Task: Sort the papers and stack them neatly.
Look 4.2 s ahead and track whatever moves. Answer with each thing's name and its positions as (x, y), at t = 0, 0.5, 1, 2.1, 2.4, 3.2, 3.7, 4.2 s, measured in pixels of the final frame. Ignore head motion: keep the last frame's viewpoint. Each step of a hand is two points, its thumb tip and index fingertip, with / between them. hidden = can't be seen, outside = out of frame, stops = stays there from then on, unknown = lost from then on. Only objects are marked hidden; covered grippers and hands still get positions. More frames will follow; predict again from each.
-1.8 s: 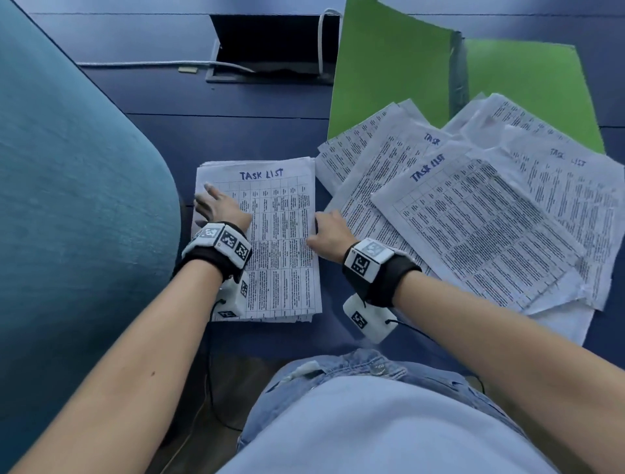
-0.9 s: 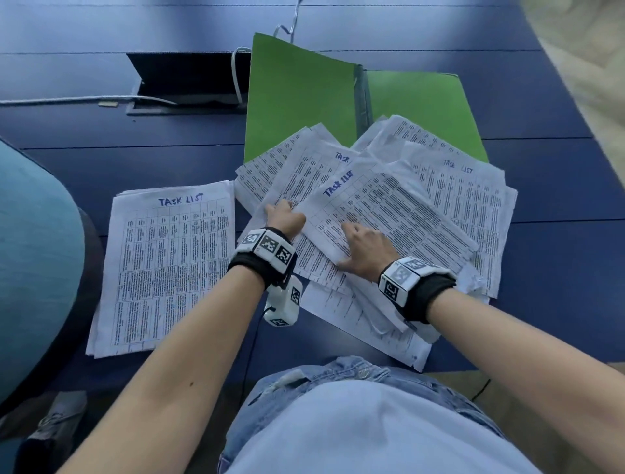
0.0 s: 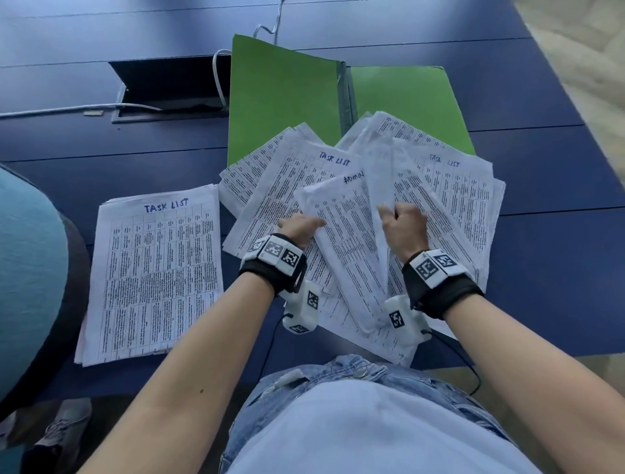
bundle of mixed printed sheets: (376, 235) (338, 228) (325, 231) (323, 209) (313, 197) (319, 217) (320, 191) (341, 72)
left hand: (327, 222)/(316, 225) (297, 217)/(291, 194) (331, 202)/(323, 211) (283, 214)/(288, 204) (269, 189)/(288, 192) (276, 213)/(290, 202) (267, 194)/(276, 186) (267, 102)/(187, 71)
right hand: (381, 202)/(379, 224) (347, 200)/(352, 237) (325, 205)/(330, 225) (364, 186)/(354, 204) (297, 213)/(296, 238) (356, 199)/(352, 197) (357, 203)/(361, 190) (418, 119)/(439, 94)

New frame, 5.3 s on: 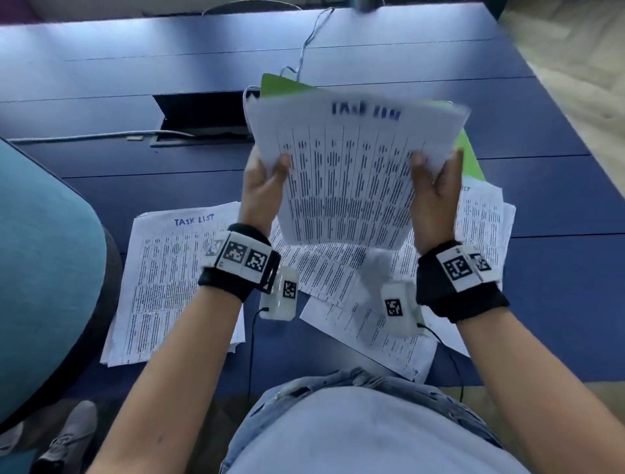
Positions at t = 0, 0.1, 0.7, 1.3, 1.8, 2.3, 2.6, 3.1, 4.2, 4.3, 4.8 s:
bundle of mixed printed sheets: (352, 171) (351, 177) (198, 220) (179, 282) (178, 270) stops
bundle of task list sheets: (317, 269) (317, 269) (317, 269) (317, 269) (317, 269) (317, 269) (315, 210) (316, 207) (323, 203) stops
left hand: (289, 158)/(286, 147) (293, 191)/(298, 184) (124, 214)/(130, 206) (165, 276)/(134, 241) (213, 244)/(208, 224) (290, 242)/(258, 222) (293, 248)/(270, 217) (278, 239)/(283, 226) (296, 243)/(293, 249) (283, 258)/(299, 252) (296, 246)/(291, 229)
right hand: (412, 153)/(420, 142) (401, 183)/(412, 169) (249, 247)/(251, 240) (229, 296)/(233, 280) (272, 247)/(275, 240) (367, 233)/(379, 235) (349, 238)/(362, 234) (362, 236)/(389, 227) (361, 228)/(393, 210) (360, 221)/(384, 216) (356, 220)/(379, 222)

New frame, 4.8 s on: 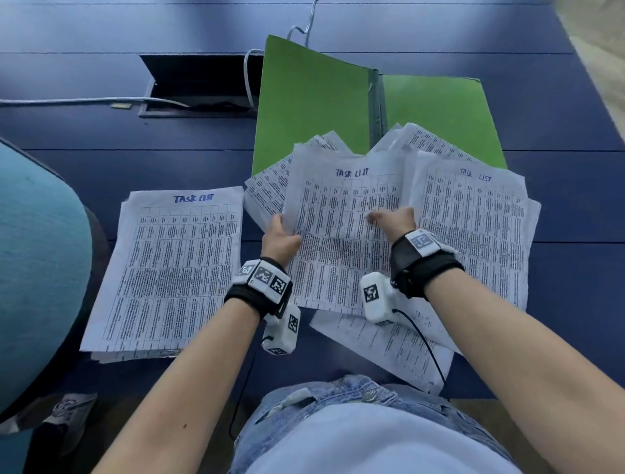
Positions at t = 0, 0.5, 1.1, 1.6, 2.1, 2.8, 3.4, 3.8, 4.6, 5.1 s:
bundle of task list sheets: (347, 233) (334, 227) (361, 230) (343, 289) (362, 209) (342, 197) (348, 193) (340, 182) (342, 194) (384, 115)
few printed table sheets: (270, 186) (270, 186) (292, 192) (303, 153) (269, 167) (286, 161) (285, 167) (297, 149) (331, 198) (371, 121)
left hand: (300, 241)/(295, 221) (291, 231)/(294, 216) (266, 200)/(251, 180) (221, 151)/(228, 152) (277, 227)/(275, 216) (302, 250)/(308, 251) (318, 270)/(335, 265) (302, 266)/(324, 254) (282, 199)/(288, 188) (318, 135)/(290, 119)
right hand: (367, 216)/(391, 217) (332, 214)/(380, 208) (400, 221)/(404, 207) (381, 251)/(378, 247) (400, 221)/(393, 217) (366, 219)/(373, 222) (369, 213)/(369, 214) (347, 218)/(351, 219) (379, 217)/(380, 213) (431, 140)/(471, 122)

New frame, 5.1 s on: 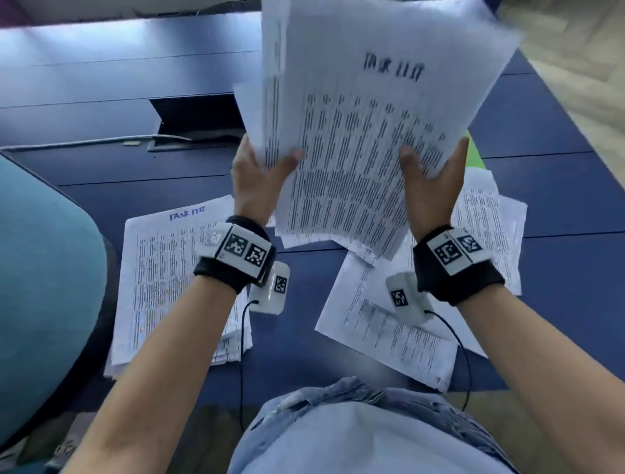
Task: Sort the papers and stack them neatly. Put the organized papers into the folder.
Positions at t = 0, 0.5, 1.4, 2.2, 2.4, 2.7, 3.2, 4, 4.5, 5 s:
thick stack of task list papers: (176, 279) (176, 279) (176, 279) (206, 258) (219, 215) (218, 144) (247, 230) (249, 168) (251, 197) (248, 204)
bundle of task list sheets: (363, 127) (333, 168) (196, 277) (216, 262) (234, 216) hidden hidden hidden hidden hidden
few printed table sheets: (352, 132) (333, 168) (196, 277) hidden hidden hidden hidden hidden hidden hidden
left hand: (308, 147)/(283, 136) (276, 144)/(263, 139) (145, 256)/(125, 238) (180, 251)/(150, 259) (171, 221)/(162, 215) (147, 140)/(132, 116) (192, 182)/(150, 156) (158, 124)/(150, 101) (190, 183)/(182, 166) (191, 186)/(174, 168)
right hand: (406, 146)/(438, 129) (406, 133)/(418, 136) (239, 260)/(238, 263) (239, 260)/(247, 260) (260, 225)/(272, 221) (287, 135)/(298, 120) (314, 178)/(369, 134) (315, 142)/(325, 138) (305, 179)/(314, 170) (317, 183)/(324, 165)

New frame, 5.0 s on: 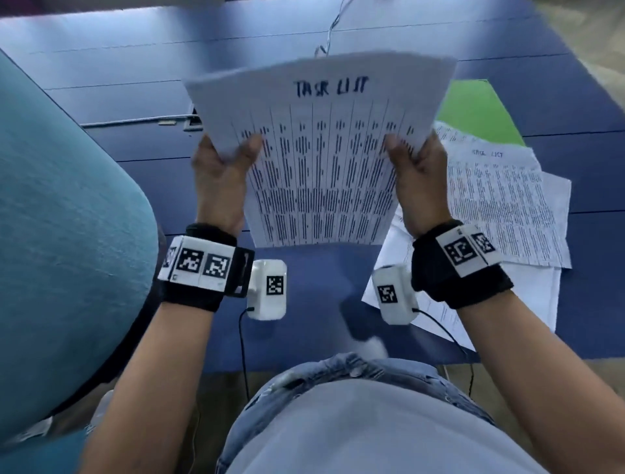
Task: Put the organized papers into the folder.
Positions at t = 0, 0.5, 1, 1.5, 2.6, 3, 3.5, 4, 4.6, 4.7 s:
thick stack of task list papers: (322, 154) (323, 173) (325, 170) (263, 211) (240, 253) stops
single task list sheet: (498, 200) (498, 200) (498, 200) (498, 200) (498, 200) (498, 200) (507, 192) (454, 202) (490, 180) (494, 182)
printed sheet with handwriting on back: (522, 293) (522, 293) (522, 293) (522, 293) (522, 293) (522, 293) (522, 293) (482, 258) (499, 249) (506, 248)
left hand: (263, 139)/(249, 118) (283, 163)/(275, 150) (284, 167)/(280, 155) (230, 178)/(220, 178) (296, 166)/(284, 157) (404, 185)/(367, 174) (441, 204)/(417, 188) (383, 213)/(358, 178) (428, 184)/(413, 218) (431, 193)/(418, 218)
right hand: (385, 138)/(392, 121) (387, 148)/(390, 137) (375, 164)/(391, 151) (310, 218)/(320, 191) (383, 204)/(383, 179) (472, 217)/(477, 207) (462, 216)/(470, 201) (468, 210)/(510, 199) (525, 198)/(515, 192) (529, 199)/(516, 190)

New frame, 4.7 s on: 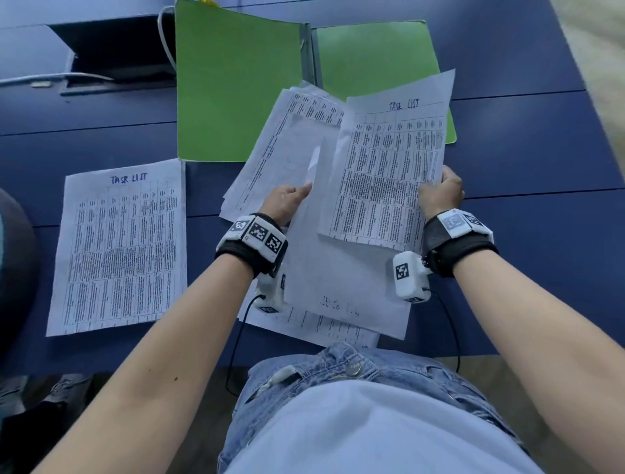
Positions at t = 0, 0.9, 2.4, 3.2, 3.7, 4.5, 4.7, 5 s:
single task list sheet: (388, 166) (348, 195) (359, 141) (357, 81) (351, 112) (198, 139) (125, 188) (101, 243)
printed sheet with handwriting on back: (342, 264) (350, 90) (328, 225) (354, 90) (346, 123) (154, 156) (85, 203) (74, 252)
left hand: (317, 179)/(307, 206) (255, 116)/(277, 102) (274, 207)/(274, 213) (276, 57)/(268, 50) (286, 110)/(272, 99) (110, 160)/(105, 159) (39, 201)/(43, 199) (29, 240)/(26, 236)
right hand: (429, 184)/(420, 172) (390, 196)/(411, 156) (378, 210)/(390, 181) (441, 41)/(469, 35) (429, 108)/(431, 101) (264, 181)/(264, 163) (205, 223)/(206, 205) (169, 257)/(176, 242)

